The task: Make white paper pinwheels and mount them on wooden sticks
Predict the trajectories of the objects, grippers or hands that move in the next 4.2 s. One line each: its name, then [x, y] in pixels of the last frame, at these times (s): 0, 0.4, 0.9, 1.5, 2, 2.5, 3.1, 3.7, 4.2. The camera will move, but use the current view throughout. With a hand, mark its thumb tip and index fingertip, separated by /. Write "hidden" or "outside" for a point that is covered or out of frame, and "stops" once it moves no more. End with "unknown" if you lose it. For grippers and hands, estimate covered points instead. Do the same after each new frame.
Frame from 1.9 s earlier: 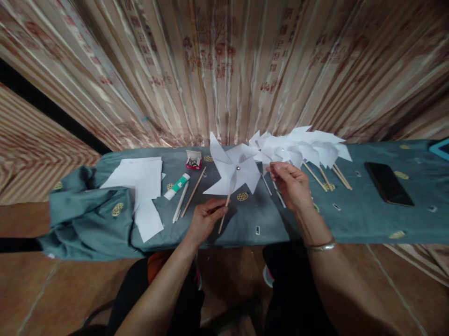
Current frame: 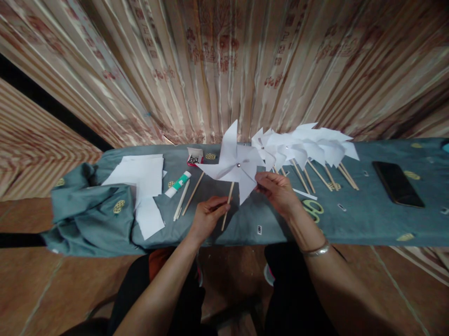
right hand: [257, 178]/[256, 179] [248, 183]/[246, 184] [259, 176]/[257, 180] [260, 173]/[258, 171] [261, 176]/[259, 175] [250, 183]/[249, 185] [269, 172]/[265, 178] [260, 177]/[260, 179] [248, 185]/[248, 188]

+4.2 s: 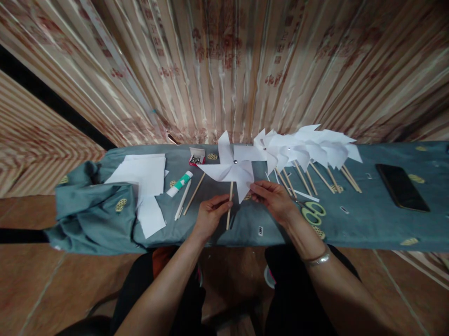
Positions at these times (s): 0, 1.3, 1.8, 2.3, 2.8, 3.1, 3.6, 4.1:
white paper pinwheel on a wooden stick: [235, 163] [250, 169] [248, 168] [245, 166] [236, 162] [231, 158] [241, 153] [244, 158]
left hand: [234, 203]/[233, 196] [239, 210]/[241, 203] [238, 208]/[240, 202] [239, 208]/[240, 203] [236, 204]/[234, 196] [235, 201]/[234, 193] [240, 203]/[238, 197] [243, 208]/[241, 204]
right hand: [250, 185]/[250, 189] [264, 176]/[264, 179] [265, 176]/[262, 179] [252, 185]/[252, 194] [264, 188]/[260, 194] [243, 208]/[244, 214] [233, 216]/[235, 224] [291, 173]/[286, 179]

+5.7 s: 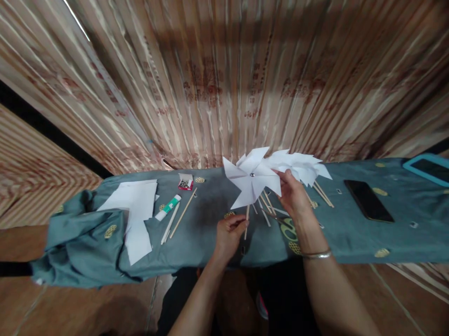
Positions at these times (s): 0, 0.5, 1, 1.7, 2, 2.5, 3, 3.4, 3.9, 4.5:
white paper pinwheel on a wooden stick: [252, 175] [251, 178] [247, 176] [245, 175] [253, 182] [252, 188] [248, 185] [245, 183] [246, 183] [236, 177]
left hand: [249, 222]/[250, 219] [243, 224]/[246, 222] [243, 222]/[244, 219] [239, 222]/[241, 217] [237, 228]/[240, 226] [234, 231]/[237, 231] [233, 230]/[236, 229] [233, 228]/[235, 226] [230, 227]/[233, 225] [232, 226]/[233, 223]
right hand: [287, 170]/[273, 172] [272, 180]/[270, 182] [261, 189]/[259, 191] [271, 191]/[269, 196] [286, 180]/[282, 180] [270, 188]/[270, 188] [264, 193]/[264, 192] [255, 198]/[254, 198] [270, 192]/[267, 197] [273, 187]/[271, 187]

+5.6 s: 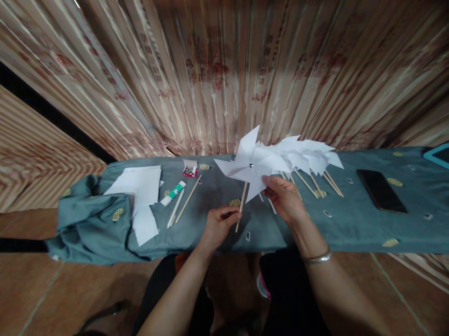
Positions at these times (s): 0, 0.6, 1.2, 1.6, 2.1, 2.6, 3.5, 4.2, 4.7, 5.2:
white paper pinwheel on a wooden stick: [251, 166] [248, 165] [246, 167] [253, 173] [251, 171] [247, 169] [241, 166] [227, 160] [254, 155] [250, 159]
left hand: [242, 215]/[243, 212] [242, 213]/[243, 210] [238, 214]/[239, 212] [240, 220]/[241, 218] [239, 218]/[240, 215] [238, 215]/[239, 213] [235, 213]/[236, 209] [239, 207]/[238, 203] [232, 210]/[232, 205] [229, 213]/[229, 209]
right hand: [264, 179]/[264, 182] [250, 185]/[249, 191] [284, 173]/[282, 171] [275, 174]/[275, 175] [269, 180]/[269, 179] [259, 183]/[260, 185] [241, 194]/[242, 200] [233, 196]/[233, 199] [259, 181]/[259, 186] [256, 184]/[259, 186]

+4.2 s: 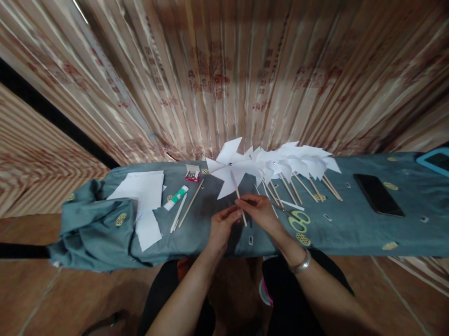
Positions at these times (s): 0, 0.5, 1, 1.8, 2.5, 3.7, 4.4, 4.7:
white paper pinwheel on a wooden stick: [230, 165] [255, 160] [251, 164] stops
square white paper sheet: [148, 190] [148, 190] [148, 190] [148, 190] [148, 190] hidden [220, 185] [223, 221]
left hand: [243, 210]/[241, 206] [236, 214]/[235, 209] [233, 216]/[232, 213] [219, 227]/[224, 233] unknown
right hand: [237, 200]/[236, 203] [261, 185]/[260, 190] [257, 188]/[261, 190] [214, 216]/[214, 218] [152, 277]/[157, 281] unknown

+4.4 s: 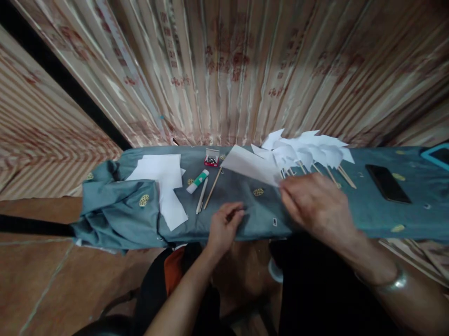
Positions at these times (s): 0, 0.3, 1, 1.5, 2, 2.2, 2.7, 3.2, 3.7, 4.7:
square white paper sheet: [253, 166] [246, 203] [244, 201] [239, 202] [238, 201] [237, 200] [236, 200] [241, 200] [240, 201] [253, 195]
left hand: [243, 211]/[241, 203] [233, 218]/[237, 197] [244, 222]/[249, 202] [255, 239]/[254, 214] [254, 240]/[250, 213] [254, 240]/[249, 213] [253, 240]/[248, 214] [243, 241]/[243, 216] [226, 254]/[230, 227] [258, 209]/[259, 200]
right hand: [279, 192]/[274, 187] [262, 231]/[259, 234] [255, 198]/[252, 196] [248, 192]/[246, 192] [248, 192]/[245, 188] [247, 194]/[244, 189] [245, 196]/[241, 190] [259, 198]/[263, 180] [273, 192]/[268, 183] [282, 193]/[279, 185]

